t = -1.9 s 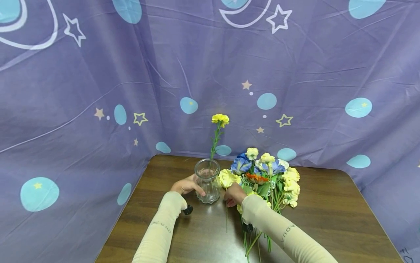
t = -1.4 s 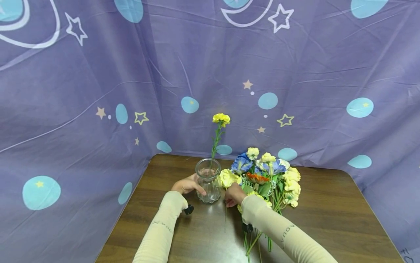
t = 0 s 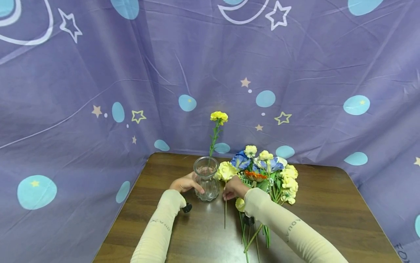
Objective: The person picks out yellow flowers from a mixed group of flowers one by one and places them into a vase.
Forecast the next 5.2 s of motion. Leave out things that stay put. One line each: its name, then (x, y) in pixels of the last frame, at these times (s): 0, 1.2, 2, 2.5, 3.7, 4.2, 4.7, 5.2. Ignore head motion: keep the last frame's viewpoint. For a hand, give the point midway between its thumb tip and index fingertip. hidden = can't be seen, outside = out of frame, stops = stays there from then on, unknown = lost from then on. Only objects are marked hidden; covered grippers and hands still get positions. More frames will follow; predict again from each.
pale yellow ruffled flower: (226, 171) (232, 157) (236, 145) (235, 139) (237, 122) (234, 107) (227, 103) (220, 108)
right hand: (219, 194) (226, 178) (228, 164) (225, 160) (228, 144) (223, 130) (216, 128) (211, 130)

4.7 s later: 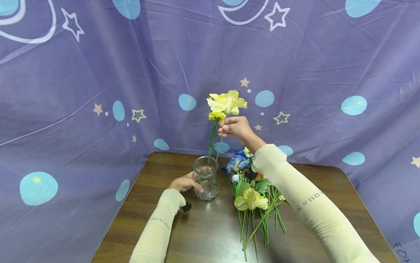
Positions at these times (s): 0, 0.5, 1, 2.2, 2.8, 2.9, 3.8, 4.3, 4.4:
pale yellow ruffled flower: (227, 103) (220, 107) (213, 112) (203, 122) (200, 125) (200, 126) (197, 131) (198, 134) (197, 134)
right hand: (216, 127) (210, 129) (204, 134) (197, 143) (196, 146) (196, 146) (194, 151) (194, 155) (194, 155)

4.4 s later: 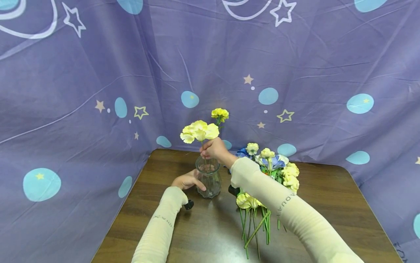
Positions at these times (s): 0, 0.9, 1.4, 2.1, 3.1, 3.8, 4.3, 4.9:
pale yellow ruffled flower: (199, 132) (198, 135) (196, 137) (196, 140) (197, 144) stops
right hand: (196, 153) (197, 155) (197, 157) (198, 158) (199, 162) (200, 165) stops

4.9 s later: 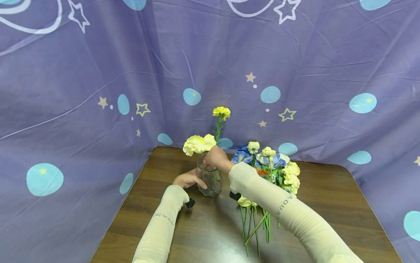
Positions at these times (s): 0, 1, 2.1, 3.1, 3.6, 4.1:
right hand: (201, 163) (202, 163) (206, 159) (223, 165) (237, 179) (254, 193)

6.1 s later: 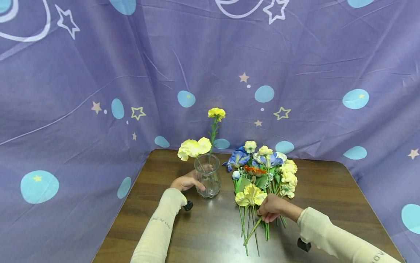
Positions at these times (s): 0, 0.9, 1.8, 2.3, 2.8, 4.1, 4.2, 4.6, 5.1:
pale yellow ruffled flower: (251, 195) (251, 195) (249, 195) (250, 195) (249, 194) (250, 194) (250, 193) (249, 191) (249, 186)
right hand: (254, 215) (249, 212) (248, 214) (249, 214) (248, 213) (248, 211) (248, 211) (248, 209) (246, 205)

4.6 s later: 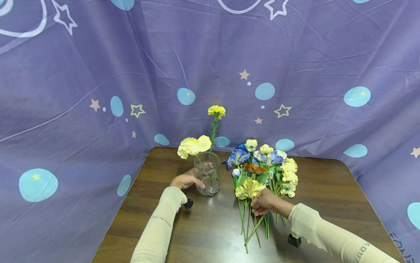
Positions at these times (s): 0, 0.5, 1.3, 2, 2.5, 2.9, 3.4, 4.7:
pale yellow ruffled flower: (249, 189) (249, 184) (251, 179) (252, 176) (252, 175) (251, 175) (250, 172) (249, 157)
right hand: (247, 207) (246, 203) (245, 197) (246, 194) (246, 194) (246, 195) (245, 191) (243, 175)

